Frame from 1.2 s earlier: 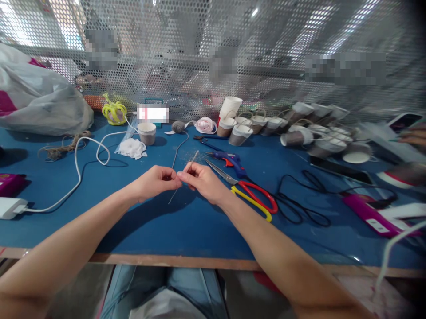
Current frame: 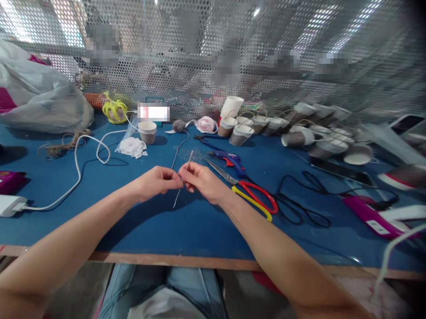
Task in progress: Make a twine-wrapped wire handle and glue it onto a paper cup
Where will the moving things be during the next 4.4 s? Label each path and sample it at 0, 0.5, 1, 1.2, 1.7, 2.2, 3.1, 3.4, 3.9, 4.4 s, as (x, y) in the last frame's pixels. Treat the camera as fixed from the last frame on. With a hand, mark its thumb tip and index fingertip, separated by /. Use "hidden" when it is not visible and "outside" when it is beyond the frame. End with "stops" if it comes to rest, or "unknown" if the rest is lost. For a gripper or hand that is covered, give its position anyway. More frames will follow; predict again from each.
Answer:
right hand: (179, 172)/(182, 178) (179, 170)/(186, 179) (179, 172)/(184, 179) (179, 172)/(185, 179) (178, 173)/(182, 180) (179, 171)/(185, 178) (179, 173)/(184, 180) (178, 172)/(185, 180) (180, 171)/(183, 178) (195, 153)/(183, 163)

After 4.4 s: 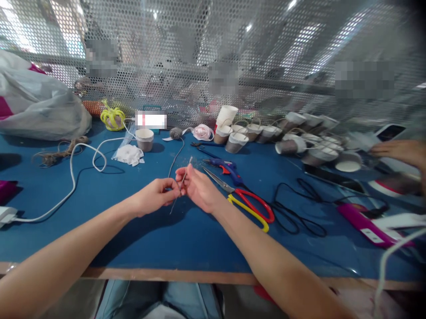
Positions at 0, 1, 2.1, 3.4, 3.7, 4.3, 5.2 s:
right hand: (190, 162)/(179, 172) (193, 159)/(180, 170) (177, 178)/(182, 185) stops

